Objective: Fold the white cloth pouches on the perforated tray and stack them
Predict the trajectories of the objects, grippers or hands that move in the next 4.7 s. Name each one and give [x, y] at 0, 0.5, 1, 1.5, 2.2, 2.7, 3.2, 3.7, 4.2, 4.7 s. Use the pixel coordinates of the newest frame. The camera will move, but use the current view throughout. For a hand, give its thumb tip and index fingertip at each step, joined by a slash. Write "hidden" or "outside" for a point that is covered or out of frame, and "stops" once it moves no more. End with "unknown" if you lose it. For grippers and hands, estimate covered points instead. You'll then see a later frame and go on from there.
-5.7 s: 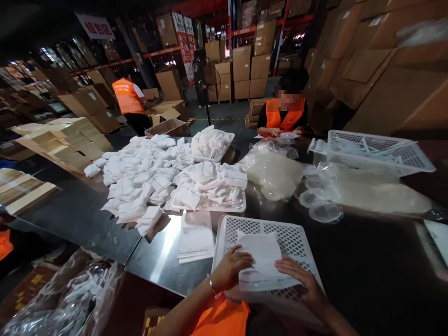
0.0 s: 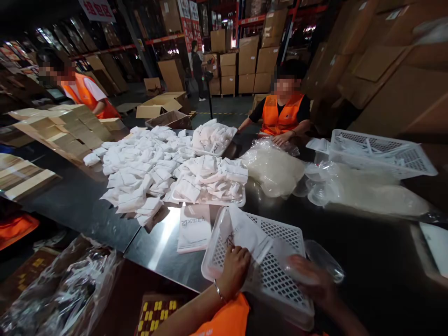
white cloth pouch: [249, 235] [245, 227] [247, 229] [250, 230] [250, 241] [252, 240] [255, 227] [257, 250] [259, 240] [257, 242]
left hand: [245, 258]/[249, 258] [253, 266]/[265, 254] [237, 254]/[236, 250] [238, 245]/[233, 252] [229, 252]/[230, 261] [235, 246]/[249, 245] [242, 215]/[250, 220] [242, 266]/[251, 265] [243, 245]/[245, 249] [236, 237]/[239, 246]
right hand: [298, 282]/[290, 267] [259, 253]/[258, 259] [245, 250]/[246, 248] [238, 254]/[236, 258] unknown

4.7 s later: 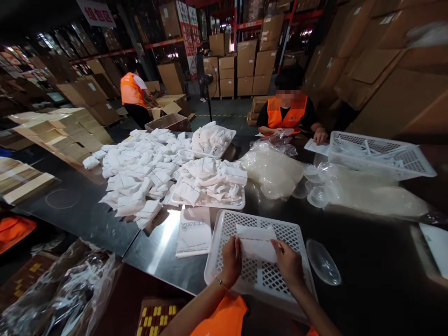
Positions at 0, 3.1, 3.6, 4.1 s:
white cloth pouch: hidden [210, 225] [237, 233] [236, 233]
clear oval silicone pad: [323, 262] hidden hidden [269, 257]
left hand: [236, 239]/[239, 249] [200, 214]/[202, 212] [244, 255]/[240, 253] [234, 247]/[239, 247]

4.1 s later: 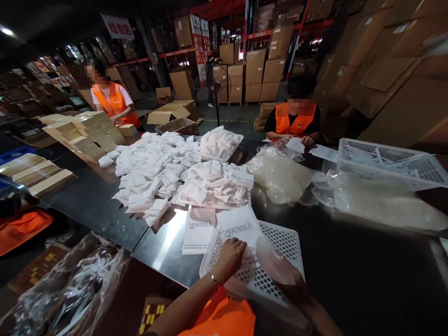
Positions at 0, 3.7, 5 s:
white cloth pouch: [242, 235] [234, 228] [234, 228]
white cloth pouch: hidden [271, 238] [259, 253]
left hand: [239, 250]/[245, 249] [261, 258]/[254, 263] [228, 241]/[233, 234]

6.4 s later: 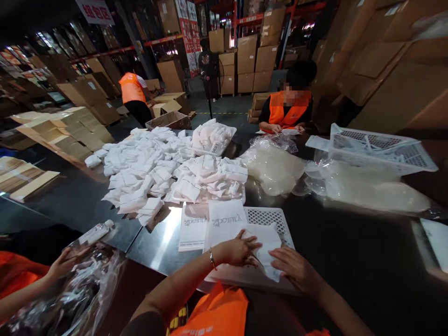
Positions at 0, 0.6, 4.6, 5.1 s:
clear plastic drink bottle: [91, 237] [91, 237] [91, 237] [117, 254]
left hand: [254, 265]/[259, 266] [248, 232]/[249, 241] unknown
right hand: [279, 276]/[270, 267] [277, 245]/[280, 242] unknown

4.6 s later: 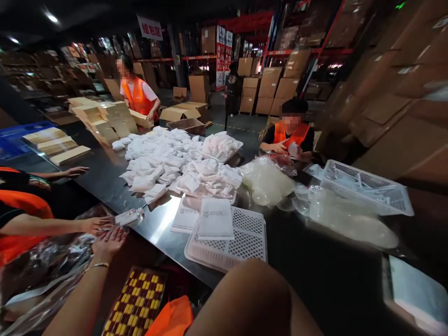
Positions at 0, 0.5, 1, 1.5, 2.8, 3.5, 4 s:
clear plastic drink bottle: [128, 217] [137, 215] [166, 214] [201, 213] [216, 230] [206, 228] [204, 223]

